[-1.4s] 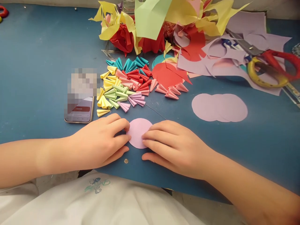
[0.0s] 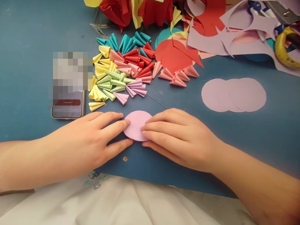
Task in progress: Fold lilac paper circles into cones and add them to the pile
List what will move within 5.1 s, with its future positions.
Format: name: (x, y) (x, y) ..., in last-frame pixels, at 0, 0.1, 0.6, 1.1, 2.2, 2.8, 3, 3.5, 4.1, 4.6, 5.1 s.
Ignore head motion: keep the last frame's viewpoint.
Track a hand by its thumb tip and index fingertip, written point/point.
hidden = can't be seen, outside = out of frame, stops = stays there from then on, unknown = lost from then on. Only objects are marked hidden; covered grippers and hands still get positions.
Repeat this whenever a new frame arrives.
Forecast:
lilac paper circle: (138, 126) (138, 122) (137, 122) (134, 120) (134, 119) (134, 119) (133, 120) (133, 119) (138, 119) (139, 120) (137, 126)
left hand: (112, 147)/(127, 141) (113, 147)/(132, 140) (117, 147)/(130, 128) (120, 145)/(128, 125) (120, 154)/(127, 125) (122, 169)/(127, 125) (122, 171)/(126, 124) (121, 170)/(129, 126) (118, 153)/(127, 129) (118, 149)/(124, 128) (120, 141)/(118, 135)
right hand: (145, 139)/(143, 136) (148, 135)/(143, 135) (146, 128)/(142, 131) (141, 131)/(136, 124) (140, 129)/(138, 121) (140, 129)/(138, 118) (139, 129)/(137, 117) (139, 131)/(138, 118) (144, 135)/(144, 128) (143, 128)/(151, 116) (150, 130)/(151, 138)

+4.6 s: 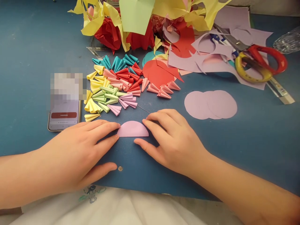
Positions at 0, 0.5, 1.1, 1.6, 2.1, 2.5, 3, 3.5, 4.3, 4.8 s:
lilac paper circle: (133, 129) (131, 136) (130, 143) (127, 141) (127, 142) (127, 147) (132, 150) (131, 155) (136, 153) (136, 152)
left hand: (114, 159)/(119, 138) (116, 151)/(114, 145) (117, 144)/(122, 146) (115, 144)/(114, 143) (116, 138)/(127, 122) (115, 132)/(123, 137) (125, 141)/(133, 144) (133, 138)/(141, 137) (139, 145)/(144, 138) (136, 142)/(142, 133)
right hand: (137, 137)/(144, 126) (143, 139)/(144, 147) (138, 151)/(137, 151) (133, 141)/(135, 127) (135, 141)/(135, 128) (142, 149)/(136, 156) (132, 151)/(144, 157) (126, 165)/(140, 138) (137, 146)/(158, 137) (149, 131)/(164, 129)

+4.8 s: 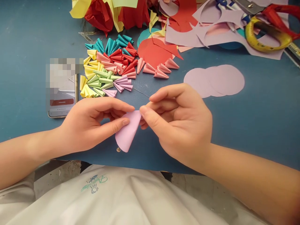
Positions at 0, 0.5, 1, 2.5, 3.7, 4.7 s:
lilac paper circle: (128, 130) (127, 128) (125, 126) (125, 128) (126, 119) (122, 121)
left hand: (129, 122)/(135, 113) (128, 122)/(135, 115) (126, 117)/(129, 115) (119, 116)/(118, 121) (117, 117)/(124, 109) (121, 123)/(133, 108)
right hand: (140, 108)/(155, 104) (133, 118)/(152, 109) (140, 109)/(133, 111) (127, 143)/(123, 114) (129, 131)/(133, 133) (130, 120)/(140, 113)

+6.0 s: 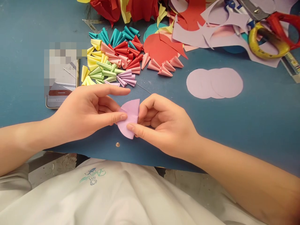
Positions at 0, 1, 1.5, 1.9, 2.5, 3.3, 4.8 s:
left hand: (126, 116)/(130, 95) (128, 115)/(132, 110) (127, 115)/(128, 110) (127, 115)/(127, 110) (127, 117)/(129, 112) (126, 112)/(124, 113) (121, 113)/(122, 106)
right hand: (123, 133)/(143, 120) (128, 133)/(152, 128) (131, 135)/(153, 128) (131, 136)/(154, 131) (130, 136)/(153, 127) (132, 118)/(139, 126) (127, 123)/(131, 131)

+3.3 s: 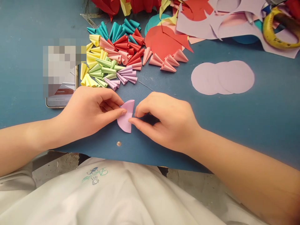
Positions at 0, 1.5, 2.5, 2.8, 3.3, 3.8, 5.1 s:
lilac paper circle: (126, 116) (125, 115) (126, 117) (125, 124) (127, 99) (121, 106) (129, 104)
left hand: (127, 110)/(124, 111) (122, 112)/(123, 104) (124, 112)/(124, 109) (126, 117)/(132, 108) (118, 90)/(122, 84) (134, 113)/(122, 95) (128, 117)/(125, 93)
right hand: (133, 117)/(141, 125) (128, 122)/(132, 130) (132, 114)/(128, 100) (138, 107)/(133, 112) (132, 112)/(143, 115) (133, 117)/(137, 120) (129, 118)/(155, 113)

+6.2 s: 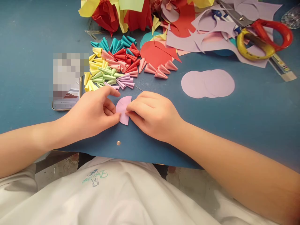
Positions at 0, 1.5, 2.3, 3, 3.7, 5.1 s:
lilac paper circle: (124, 110) (131, 104) (133, 103) (131, 107) (124, 119) (129, 122)
left hand: (122, 116)/(120, 101) (126, 113)/(129, 96) (130, 105)/(117, 107) (128, 112)/(133, 96) (129, 129)/(131, 116) (130, 118)/(133, 118)
right hand: (131, 109)/(129, 118) (137, 99)/(143, 100) (141, 104)/(148, 104) (136, 112)/(138, 110) (134, 121)/(131, 128) (135, 120)/(139, 119)

